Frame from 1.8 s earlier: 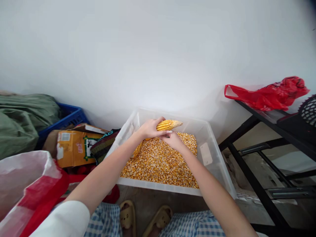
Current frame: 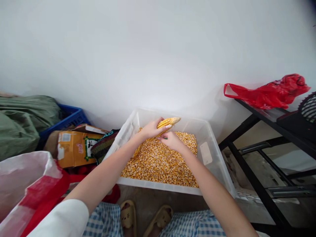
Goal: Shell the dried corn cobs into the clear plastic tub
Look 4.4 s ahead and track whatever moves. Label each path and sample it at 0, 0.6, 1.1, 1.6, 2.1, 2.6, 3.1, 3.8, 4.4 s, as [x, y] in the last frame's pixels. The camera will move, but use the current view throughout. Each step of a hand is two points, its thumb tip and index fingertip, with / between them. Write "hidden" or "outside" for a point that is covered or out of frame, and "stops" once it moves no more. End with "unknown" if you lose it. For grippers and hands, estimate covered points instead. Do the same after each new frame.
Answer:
dried yellow corn cob: [162, 125] [157, 123] [159, 123] [165, 129] [152, 120] [153, 121] stops
left hand: [167, 128]/[166, 123] [161, 118]/[161, 120] [163, 119]/[163, 121] [172, 136]/[170, 127] [154, 111]/[157, 115] [155, 112]/[159, 120] [156, 112]/[159, 119] stops
right hand: [159, 138]/[162, 143] [159, 137]/[162, 142] [159, 136]/[162, 142] [153, 150]/[155, 154] [162, 134]/[163, 139] [162, 131]/[161, 134] stops

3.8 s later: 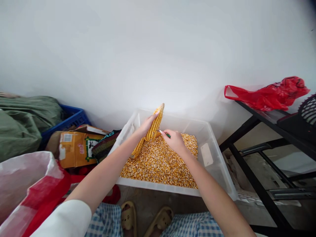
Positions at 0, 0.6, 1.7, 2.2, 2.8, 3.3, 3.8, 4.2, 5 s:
green-handled screwdriver: [167, 134] [167, 135] [166, 137] [165, 136] [165, 136] [162, 140] [168, 132] stops
left hand: [158, 114]/[161, 120] [159, 115]/[161, 120] [161, 117]/[162, 119] [163, 118]/[164, 119] [165, 122]/[163, 122] [163, 118]/[164, 120] [157, 113]/[161, 120] [157, 113]/[161, 119] [163, 117]/[164, 119]
right hand: [163, 133]/[162, 135] [162, 133]/[162, 136] [162, 134]/[162, 139] [161, 135]/[162, 140] [161, 136]/[161, 140] [157, 141]/[161, 146] [163, 131]/[163, 136] [164, 131]/[163, 135] [163, 132]/[164, 138]

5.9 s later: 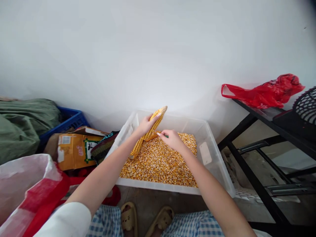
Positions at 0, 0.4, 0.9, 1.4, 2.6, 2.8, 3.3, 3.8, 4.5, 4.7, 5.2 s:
dried yellow corn cob: [154, 123] [156, 125] [162, 125] [154, 123] [155, 124] [156, 124] [156, 125] [163, 130] [155, 125] stops
green-handled screwdriver: [164, 135] [164, 134] [160, 140] [167, 132] [167, 130] [167, 132] [166, 132] [156, 147] [170, 128] stops
left hand: [158, 116]/[160, 119] [161, 119]/[162, 120] [167, 125]/[165, 126] [157, 114]/[160, 119] [159, 116]/[160, 117] [160, 117]/[160, 119] [161, 120]/[162, 120] [167, 131]/[165, 130] [158, 115]/[161, 120] stops
right hand: [159, 135]/[161, 140] [160, 133]/[162, 138] [155, 142]/[158, 146] [163, 130]/[162, 134] [164, 129]/[163, 134] [163, 131]/[165, 137] [162, 131]/[165, 137] [153, 149]/[156, 152] [165, 127]/[165, 132] stops

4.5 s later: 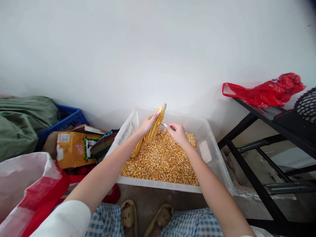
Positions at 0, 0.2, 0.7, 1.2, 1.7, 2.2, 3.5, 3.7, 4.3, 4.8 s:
dried yellow corn cob: [156, 123] [155, 123] [156, 123] [156, 124] [157, 123] [158, 125] [158, 124] [161, 126] [155, 123] [156, 124]
green-handled screwdriver: [171, 127] [170, 128] [171, 127] [171, 127] [169, 129] [169, 132] [168, 131] [162, 138] [171, 127] [171, 127]
left hand: [159, 113]/[162, 119] [158, 113]/[161, 119] [158, 113]/[161, 119] [159, 114]/[162, 119] [162, 117]/[163, 117] [163, 126]/[161, 125] [163, 123]/[161, 124] [166, 130]/[163, 127] [159, 113]/[161, 118] [160, 115]/[162, 120]
right hand: [166, 126]/[166, 131] [165, 127]/[165, 132] [166, 125]/[166, 131] [166, 126]/[166, 131] [165, 127]/[167, 134] [163, 131]/[167, 137] [163, 130]/[165, 135] [157, 138]/[160, 143] [167, 125]/[166, 130] [167, 125]/[167, 131]

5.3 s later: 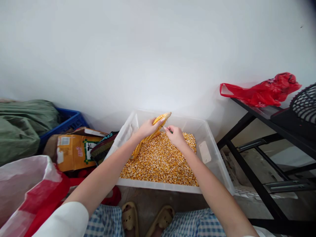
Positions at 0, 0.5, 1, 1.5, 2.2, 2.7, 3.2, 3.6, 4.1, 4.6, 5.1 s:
left hand: [162, 121]/[162, 121] [162, 129]/[158, 127] [158, 116]/[160, 122] [158, 116]/[161, 122] [160, 120]/[161, 122] [160, 123]/[159, 124] unknown

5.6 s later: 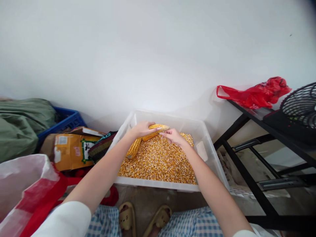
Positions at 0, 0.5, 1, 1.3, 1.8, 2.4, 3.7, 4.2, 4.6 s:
green-handled screwdriver: [165, 132] [165, 130] [173, 125] [173, 126] [172, 127] [175, 121] stops
left hand: [159, 129]/[156, 130] [157, 120]/[158, 123] [161, 122]/[164, 128] [162, 124]/[162, 125] [160, 122]/[161, 124] [158, 119]/[163, 124] stops
right hand: [161, 133]/[163, 138] [163, 129]/[164, 128] [175, 120]/[172, 125] [174, 121]/[171, 127] [173, 122]/[170, 128] [180, 118]/[174, 121] [177, 119]/[173, 122] stops

